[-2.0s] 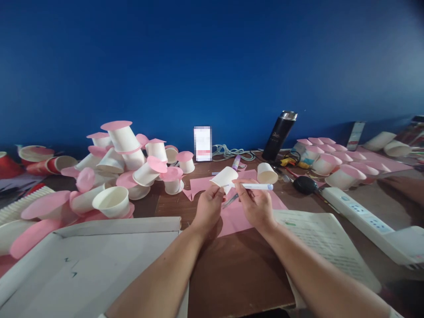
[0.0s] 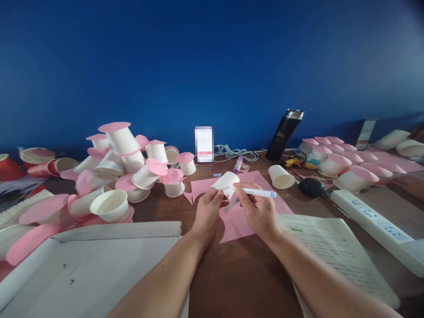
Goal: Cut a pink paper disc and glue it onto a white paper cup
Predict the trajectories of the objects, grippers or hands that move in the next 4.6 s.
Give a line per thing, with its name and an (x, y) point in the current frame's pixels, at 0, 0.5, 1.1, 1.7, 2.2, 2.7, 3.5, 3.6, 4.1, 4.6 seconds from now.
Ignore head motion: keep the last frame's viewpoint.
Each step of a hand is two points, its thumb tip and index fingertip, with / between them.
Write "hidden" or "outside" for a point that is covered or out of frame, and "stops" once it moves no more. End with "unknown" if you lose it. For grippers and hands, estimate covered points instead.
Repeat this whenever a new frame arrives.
white marker pen with lilac end: (258, 193) (256, 193) (256, 194) (254, 194) (256, 192) (249, 194) (254, 191) (255, 190) (264, 189) (254, 192)
right hand: (239, 190)/(235, 186) (238, 190)/(234, 186) (238, 191)/(233, 187) (237, 191)/(232, 188) (237, 190)/(233, 188) (231, 195)/(226, 192) (237, 190)/(232, 189) (238, 189)/(234, 188) (244, 186)/(240, 182) (237, 190)/(233, 187)

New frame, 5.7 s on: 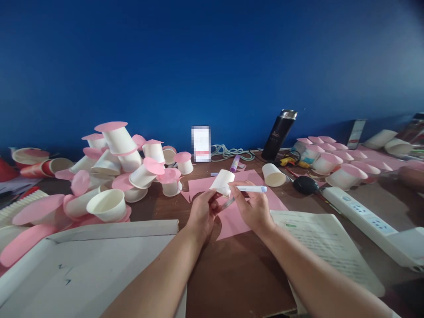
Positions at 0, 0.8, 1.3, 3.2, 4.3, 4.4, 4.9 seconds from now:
white paper cup: (223, 182) (220, 178) (237, 185) hidden (222, 183) stops
white marker pen with lilac end: (249, 188) (260, 190) (259, 181) (255, 199) (254, 195) stops
left hand: (217, 189)/(219, 191) (219, 189)/(221, 195) (235, 197)/(236, 205) unknown
right hand: (234, 188)/(228, 186) (247, 180)/(245, 173) (249, 172)/(247, 172) (240, 190)/(235, 182) stops

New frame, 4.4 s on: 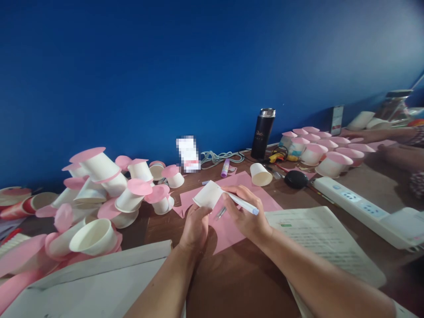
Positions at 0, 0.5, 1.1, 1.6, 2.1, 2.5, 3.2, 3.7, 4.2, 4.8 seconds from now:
left hand: (212, 206)/(214, 196) (211, 204)/(213, 195) (206, 202)/(209, 203) (204, 198)/(207, 193) (204, 198)/(206, 194) (205, 198)/(208, 196) (205, 199)/(209, 196) (204, 199)/(207, 194) (201, 199)/(203, 196) (200, 200)/(202, 196)
right hand: (227, 196)/(222, 191) (226, 198)/(221, 192) (222, 202)/(218, 197) (225, 199)/(221, 194) (227, 195)/(222, 191) (226, 196)/(222, 191) (226, 196)/(221, 191) (225, 197)/(220, 192) (225, 196)/(221, 194) (221, 204)/(216, 200)

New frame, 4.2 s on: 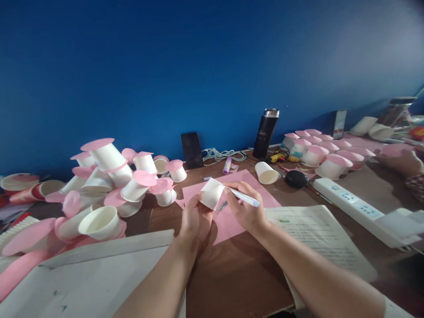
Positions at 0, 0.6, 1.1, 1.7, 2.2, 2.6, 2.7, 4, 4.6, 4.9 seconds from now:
white marker pen with lilac end: (242, 196) (237, 201) (246, 196) (240, 200) (242, 200) (243, 199) (242, 199) (239, 199) (234, 186) (205, 155)
right hand: (227, 190)/(223, 187) (223, 197)/(219, 193) (230, 190)/(226, 187) (224, 195)/(219, 191) (226, 194)/(221, 189) (226, 192)/(222, 188) (226, 193)/(221, 189) (225, 194)/(221, 190) (221, 179)/(216, 169) (203, 157)/(194, 150)

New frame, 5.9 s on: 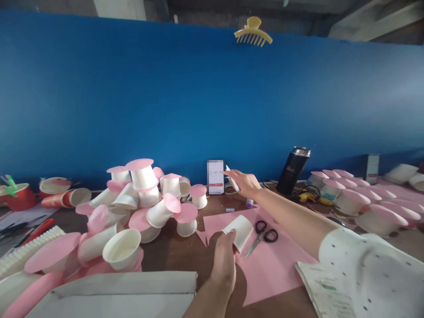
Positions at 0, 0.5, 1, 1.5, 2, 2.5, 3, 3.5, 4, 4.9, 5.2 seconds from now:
white paper cup: (239, 231) (239, 232) (248, 239) (252, 239) (261, 232) (255, 237) (250, 234) (239, 228) (244, 230) stops
white marker pen with lilac end: (232, 179) (286, 220) (272, 228) (274, 228) (283, 225) (279, 229) (280, 229) (296, 251) (289, 250) (288, 252) (286, 254)
left hand: (234, 229)/(236, 231) (232, 229)/(233, 226) (237, 228)/(247, 226) (242, 230)/(251, 227) (272, 252)/(272, 234) (270, 253)/(268, 242) (262, 243)/(258, 238) (250, 237)/(248, 246) (253, 237)/(247, 236) stops
right hand: (235, 184)/(224, 173) (268, 215)/(267, 200) (265, 227)/(259, 212) (265, 227)/(260, 213) (272, 219)/(267, 210) (267, 225)/(263, 214) (271, 223)/(265, 210) (280, 241)/(271, 226) (273, 242)/(267, 233) (271, 241)/(265, 233) (269, 243)/(262, 237)

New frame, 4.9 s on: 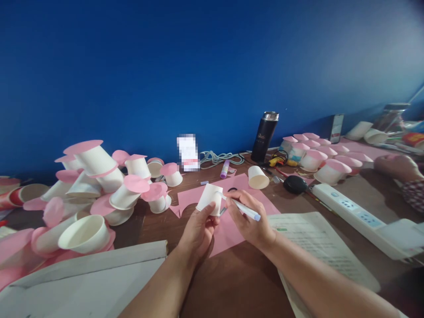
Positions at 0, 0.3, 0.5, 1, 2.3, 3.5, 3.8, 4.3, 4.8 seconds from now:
left hand: (215, 202)/(215, 202) (215, 201)/(215, 201) (215, 201)/(215, 201) (214, 201)/(213, 202) (209, 201)/(207, 198) (209, 201)/(207, 199) (211, 202)/(209, 200) (207, 200)/(206, 198) (210, 201)/(209, 200)

